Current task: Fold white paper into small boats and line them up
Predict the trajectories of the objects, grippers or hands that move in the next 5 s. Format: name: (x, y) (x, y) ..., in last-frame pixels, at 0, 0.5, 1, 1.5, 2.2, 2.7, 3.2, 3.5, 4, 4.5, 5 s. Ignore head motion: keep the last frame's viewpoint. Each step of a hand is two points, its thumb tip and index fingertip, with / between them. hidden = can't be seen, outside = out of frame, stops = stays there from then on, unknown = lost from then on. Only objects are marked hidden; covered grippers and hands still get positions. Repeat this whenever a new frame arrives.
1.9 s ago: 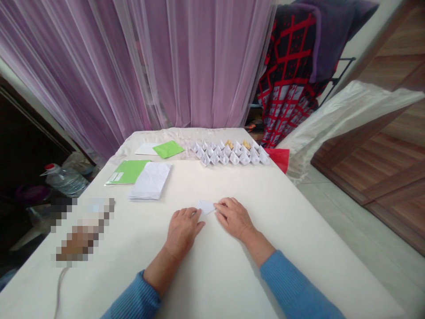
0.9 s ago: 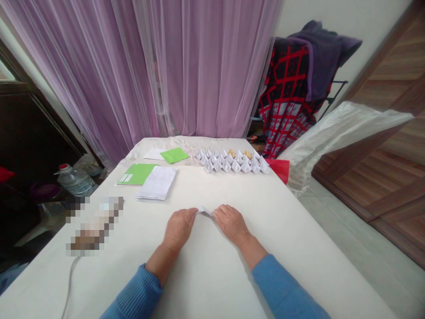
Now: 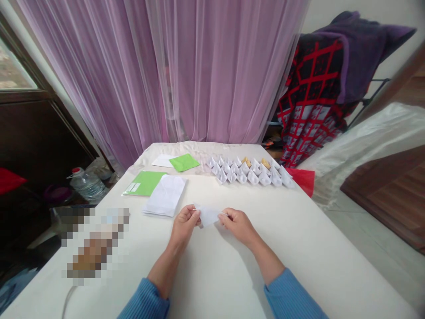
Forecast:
folded white paper: (208, 215) (205, 220) (207, 221) (208, 226) (208, 225) (205, 218) (207, 222) (208, 226) stops
left hand: (202, 209)/(199, 211) (195, 208)/(195, 220) (201, 213)/(202, 221) (206, 216)/(206, 211) (209, 220)/(208, 215) (202, 221)/(199, 210) (203, 224)/(200, 231) (197, 224)/(197, 230) (200, 226)/(202, 221) (200, 227)/(205, 222) (199, 227)/(207, 223)
right hand: (219, 216)/(221, 225) (217, 223)/(215, 232) (214, 218)/(211, 232) (208, 226)/(207, 230) (212, 225)/(211, 234) (211, 220)/(211, 227) (214, 219)/(214, 226) (220, 220)/(219, 226) (215, 221)/(214, 223) (223, 224)/(215, 221) (223, 227)/(211, 221)

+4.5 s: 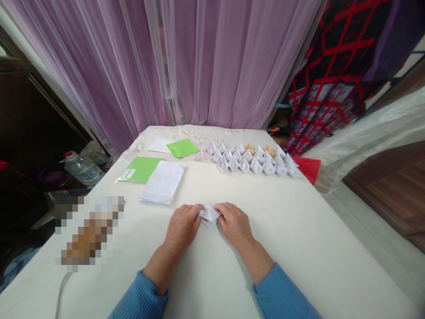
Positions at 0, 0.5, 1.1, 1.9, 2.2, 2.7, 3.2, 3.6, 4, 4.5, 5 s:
left hand: (199, 216)/(204, 211) (197, 216)/(206, 212) (197, 217)/(207, 211) (200, 220)/(205, 212) (200, 221)/(205, 212) (202, 223)/(206, 213) (203, 222)/(206, 212) (205, 225)/(212, 216) (207, 218)/(210, 207) (207, 214)/(210, 201) (197, 223)/(201, 210)
right hand: (223, 213)/(214, 210) (223, 217)/(210, 211) (222, 221)/(209, 219) (217, 223)/(207, 221) (216, 225)/(207, 222) (216, 229)/(208, 226) (218, 233)/(210, 231) (219, 235)/(209, 229) stops

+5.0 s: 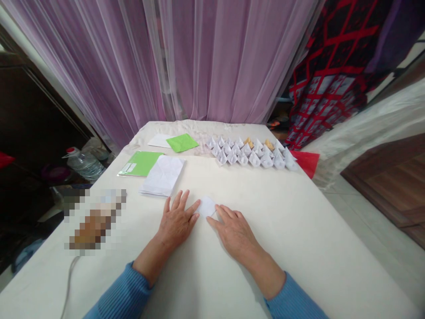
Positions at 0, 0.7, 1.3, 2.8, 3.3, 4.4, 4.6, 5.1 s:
left hand: (195, 213)/(200, 201) (202, 225)/(208, 212) (205, 229)/(211, 214) (206, 228)/(212, 216) (206, 228)/(212, 216) (200, 220)/(201, 208) (199, 216)/(200, 203) (202, 218)/(206, 204)
right hand: (216, 226)/(206, 218) (216, 225)/(207, 217) (214, 222)/(215, 208) (222, 220)/(218, 206) (219, 223)/(217, 208) (205, 233)/(204, 216) (206, 232)/(204, 216) (214, 222)/(209, 211)

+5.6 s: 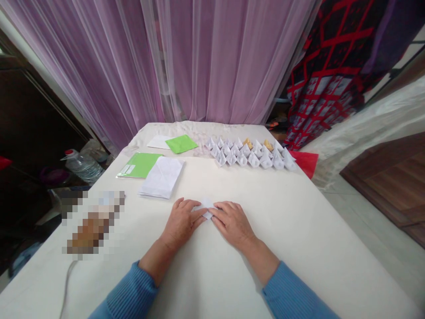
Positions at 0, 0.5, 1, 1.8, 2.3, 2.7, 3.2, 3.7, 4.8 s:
folded white paper: (207, 209) (207, 218) (206, 222) stops
left hand: (203, 217)/(207, 210) (202, 224)/(207, 222) (198, 219)/(195, 223) (197, 217)/(193, 223) (196, 218)/(193, 222) (196, 216)/(194, 220) (196, 217)/(194, 221) (193, 217)/(199, 217) (203, 216)/(198, 218)
right hand: (214, 217)/(208, 210) (214, 221)/(210, 222) (214, 215)/(215, 220) (213, 213)/(218, 218) (213, 213)/(217, 219) (213, 214)/(217, 218) (213, 214)/(217, 218) (215, 214)/(211, 215) (217, 215)/(219, 215)

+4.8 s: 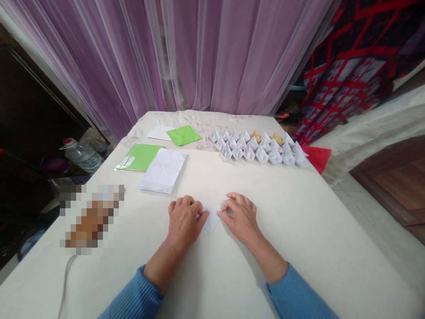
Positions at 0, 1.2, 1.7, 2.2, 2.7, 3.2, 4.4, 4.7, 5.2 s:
folded white paper: (210, 220) (208, 217) (213, 201) (215, 203) (210, 208) stops
left hand: (206, 212)/(201, 214) (208, 213)/(207, 204) (208, 199)/(207, 198) (210, 204)/(212, 198) (204, 214)/(206, 215) (203, 209)/(202, 211) (206, 207)/(201, 211) (206, 207)/(200, 211) (201, 206)/(202, 207)
right hand: (221, 212)/(223, 212) (219, 211)/(219, 212) (227, 202)/(226, 195) (230, 205)/(225, 205) (221, 215)/(216, 216) (223, 209)/(222, 214) (222, 209)/(226, 216) (222, 208)/(225, 211) (220, 208)/(219, 209)

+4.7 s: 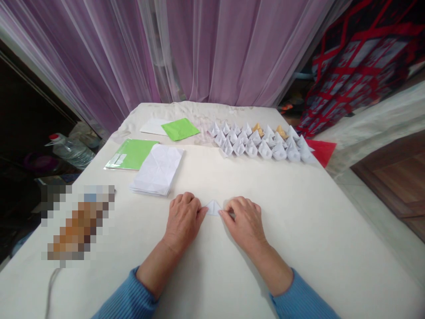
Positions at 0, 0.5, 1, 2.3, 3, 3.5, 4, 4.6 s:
folded white paper: (213, 208) (211, 209) (212, 207) (211, 207) (215, 207) (216, 196) (210, 197) (210, 197)
left hand: (205, 209)/(199, 213) (200, 207)/(201, 208) (199, 207)/(208, 203) (178, 222)/(196, 208) (207, 211)/(210, 203) (210, 204)/(215, 192) (210, 205)/(211, 194) (209, 204)/(210, 196)
right hand: (223, 209)/(226, 212) (220, 209)/(219, 210) (220, 210)/(222, 210) (222, 211)/(224, 211) (222, 214)/(217, 205) (222, 205)/(219, 192) (217, 196)/(209, 193) (214, 198)/(208, 195)

